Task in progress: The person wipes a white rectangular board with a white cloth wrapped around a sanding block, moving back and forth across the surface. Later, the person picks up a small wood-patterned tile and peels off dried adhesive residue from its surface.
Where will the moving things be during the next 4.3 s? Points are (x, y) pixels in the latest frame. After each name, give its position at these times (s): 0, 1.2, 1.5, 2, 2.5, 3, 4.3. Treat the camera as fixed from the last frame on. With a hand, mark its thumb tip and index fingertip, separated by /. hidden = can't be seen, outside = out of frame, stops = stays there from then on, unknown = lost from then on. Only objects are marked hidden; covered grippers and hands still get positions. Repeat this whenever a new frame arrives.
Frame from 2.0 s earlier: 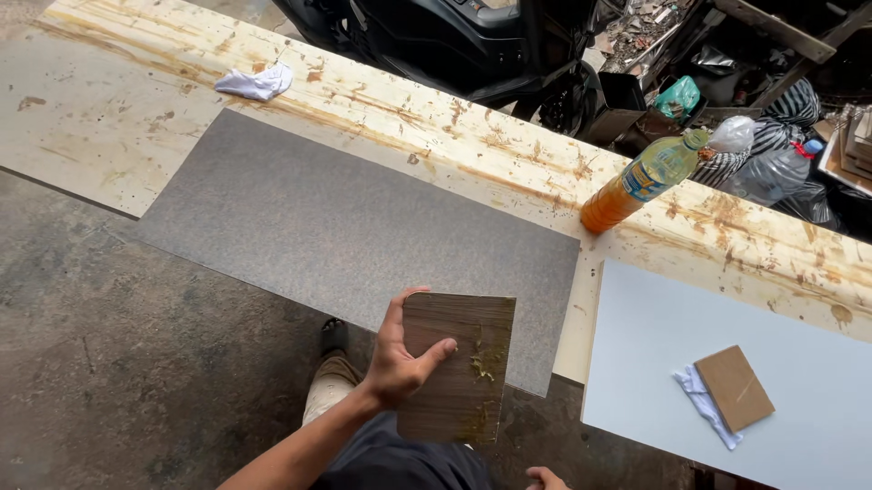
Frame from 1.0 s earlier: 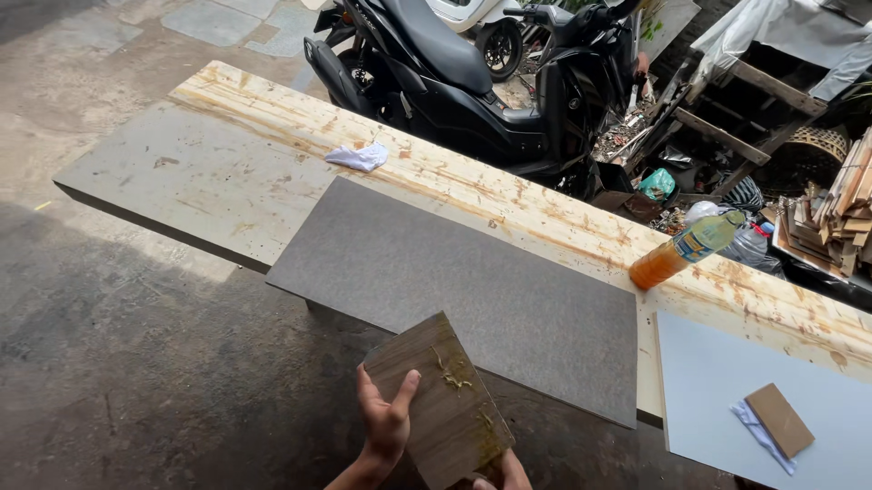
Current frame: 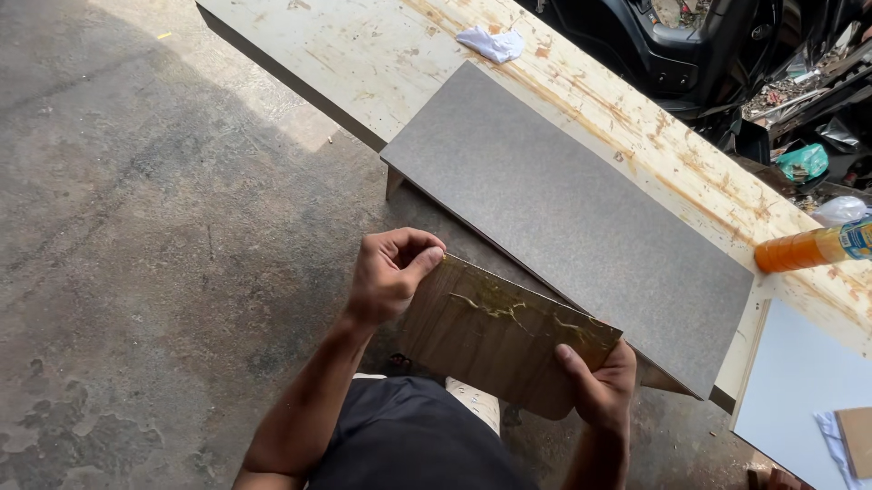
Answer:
small wood-patterned tile with glue residue: (507, 333) (522, 358) (523, 365) (527, 360) (499, 353) (521, 389) (497, 411)
left hand: (442, 251)/(444, 250) (461, 289)/(462, 280) (472, 291)/(460, 282) (477, 289)/(477, 277) (463, 259)/(458, 273) (459, 314)/(460, 317) (423, 339)/(424, 348)
right hand: (563, 348)/(567, 334) (575, 377)/(585, 364) (571, 384)/(583, 379) (576, 384)/(590, 370) (546, 379)/(557, 365) (576, 388)/(579, 372) (544, 403)/(546, 383)

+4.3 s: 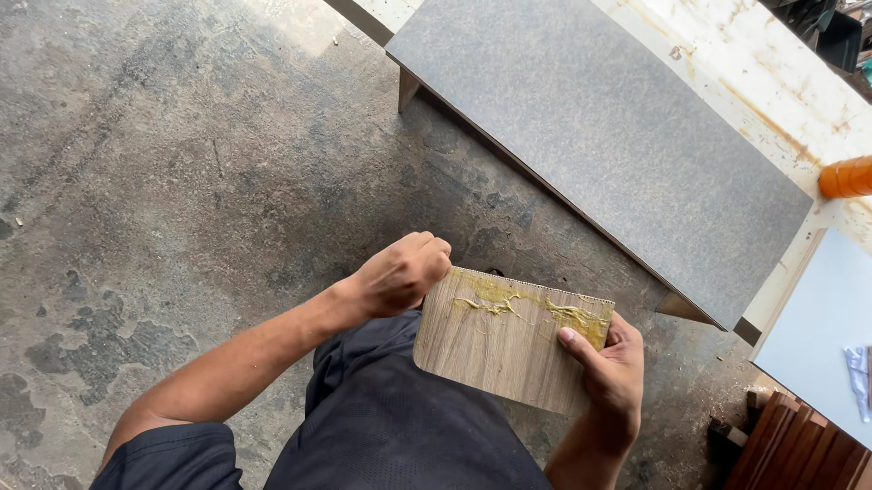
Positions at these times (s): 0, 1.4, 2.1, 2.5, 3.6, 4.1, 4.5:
small wood-patterned tile with glue residue: (512, 339) (478, 313) (496, 296) (504, 286) (466, 265) (461, 303) (475, 318)
left hand: (435, 263)/(436, 273) (402, 250)/(408, 267) (426, 219)/(414, 224) (448, 193)/(427, 186) (426, 175)/(436, 176) (490, 214)/(495, 218) (536, 241)/(540, 241)
right hand: (563, 332)/(567, 312) (518, 339)/(530, 330) (522, 336)/(526, 358) (520, 327)/(535, 331) (489, 301)/(497, 303) (527, 272)/(540, 238) (532, 250)/(531, 249)

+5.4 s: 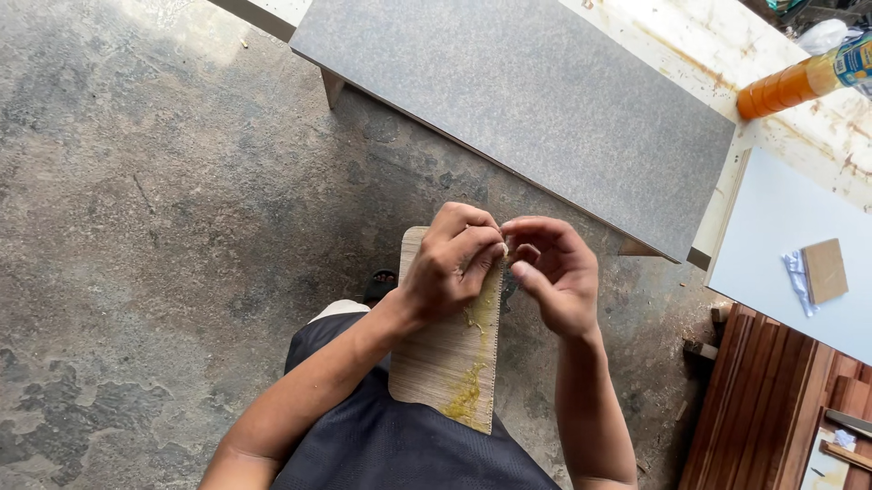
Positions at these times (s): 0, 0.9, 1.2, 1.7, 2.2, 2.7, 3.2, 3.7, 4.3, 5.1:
small wood-patterned tile with glue residue: (447, 327) (453, 328) (455, 329) (459, 319) (466, 315) (454, 311) (459, 314) (453, 314) (443, 310) (436, 308)
left hand: (499, 243)/(501, 243) (512, 258)/(512, 261) (508, 250)/(505, 253) (516, 274)/(520, 259) (522, 245)/(527, 242) (514, 267)/(519, 265) (517, 248)/(513, 252) (519, 287)/(510, 272) (509, 263)/(506, 254) (489, 257)/(480, 259)
right hand: (510, 263)/(517, 229) (533, 252)/(530, 248) (497, 273)/(504, 233) (525, 247)/(523, 250) (511, 271)/(519, 255) (539, 265)/(539, 255) (502, 283)/(511, 237) (535, 273)/(534, 267) (483, 287)/(487, 278) (524, 319)/(541, 352)

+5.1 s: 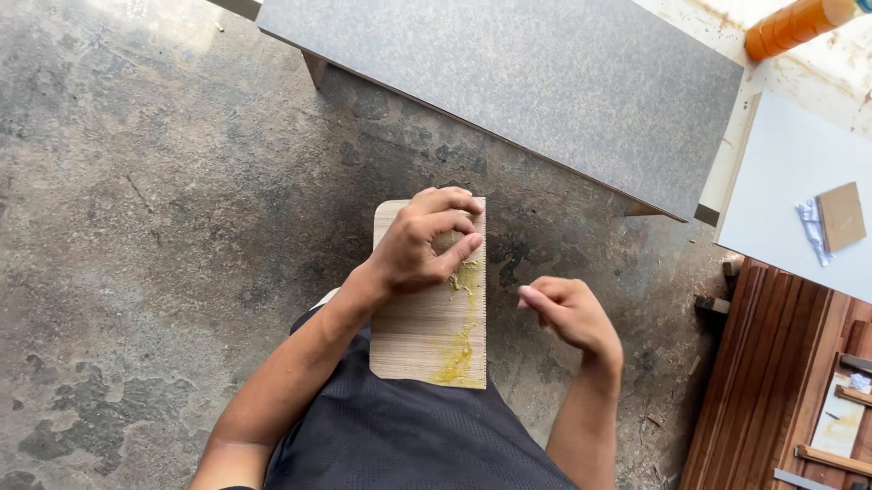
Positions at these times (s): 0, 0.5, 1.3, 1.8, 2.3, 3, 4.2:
small wood-patterned tile with glue residue: (429, 293) (436, 290) (450, 296) stops
left hand: (480, 237)/(471, 240) (486, 277)/(480, 273) (487, 281)/(493, 263) (498, 285)/(483, 277) (491, 293)/(477, 288) (487, 295)/(480, 292) (489, 277)/(483, 272)
right hand: (523, 296)/(541, 328) (514, 279)/(523, 247) (482, 311)/(498, 277) (488, 311)/(504, 280) (485, 307)/(503, 276) (489, 313)/(506, 280) (489, 298)/(523, 259)

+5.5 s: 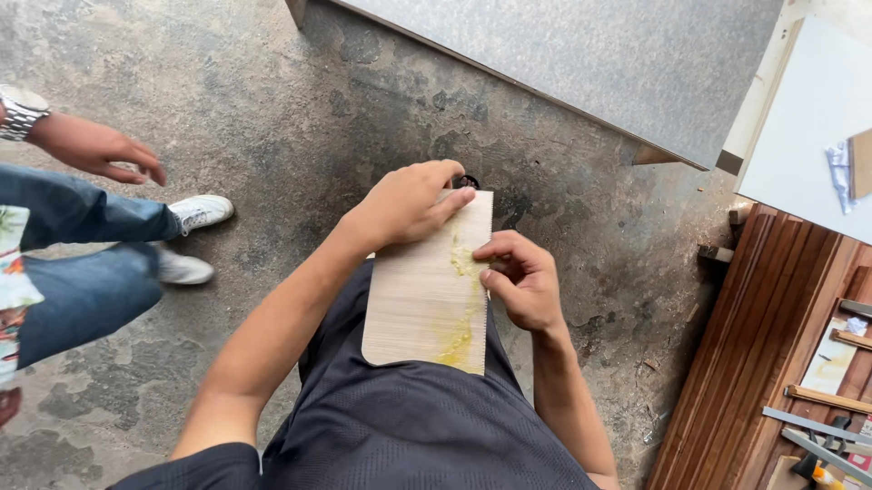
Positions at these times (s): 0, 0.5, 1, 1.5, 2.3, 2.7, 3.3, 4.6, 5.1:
small wood-patterned tile with glue residue: (431, 280) (439, 269) (433, 260) (434, 264) (430, 261) (442, 254) (438, 262) (451, 259) (458, 266)
left hand: (467, 190)/(461, 175) (488, 202)/(485, 173) (478, 187)/(474, 160) (482, 191)/(474, 163) (472, 186)/(473, 168) (479, 188)/(480, 176) (482, 198)/(482, 187) (495, 196)/(493, 186) (504, 206)/(514, 176)
right hand: (482, 272)/(478, 254) (488, 258)/(486, 253) (484, 249)/(484, 245) (489, 256)/(490, 254) (497, 245)/(504, 247) (484, 240)/(490, 260) (499, 251)/(499, 275) (513, 259)/(508, 252) (511, 268)/(518, 279)

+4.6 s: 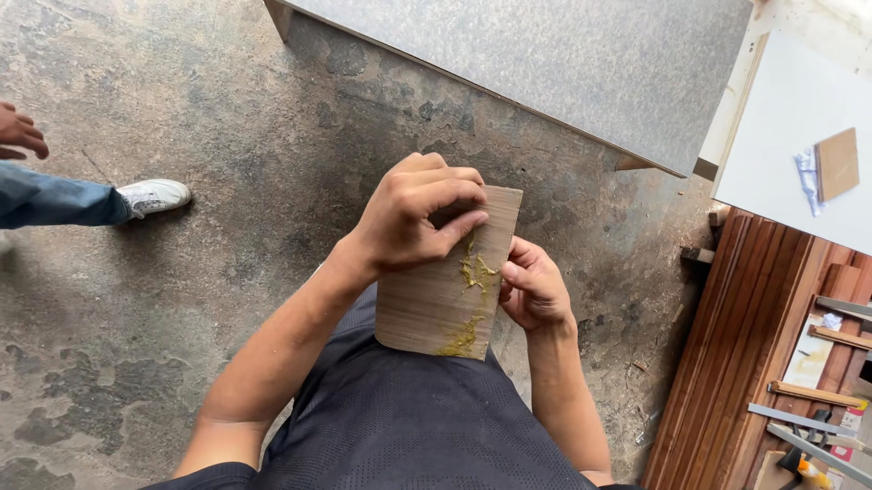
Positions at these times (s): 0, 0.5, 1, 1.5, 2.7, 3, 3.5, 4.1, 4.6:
small wood-patterned tile with glue residue: (444, 272) (452, 280) (443, 253) (501, 221) (588, 71) (589, 61) (556, 90) (568, 63) (566, 45)
left hand: (486, 212)/(484, 203) (495, 221)/(504, 193) (474, 183)/(481, 156) (538, 153)/(525, 131) (581, 4)/(575, 14) (580, 5)/(572, 19) (550, 40)/(540, 54) (565, 23)/(574, 37) (550, 10)/(550, 14)
right hand: (504, 270)/(499, 264) (502, 280)/(510, 290) (531, 327)/(527, 325) (521, 263)/(530, 239) (632, 33)/(624, 26) (591, 13)/outside (573, 32)/(564, 55) (586, 13)/(576, 32) outside

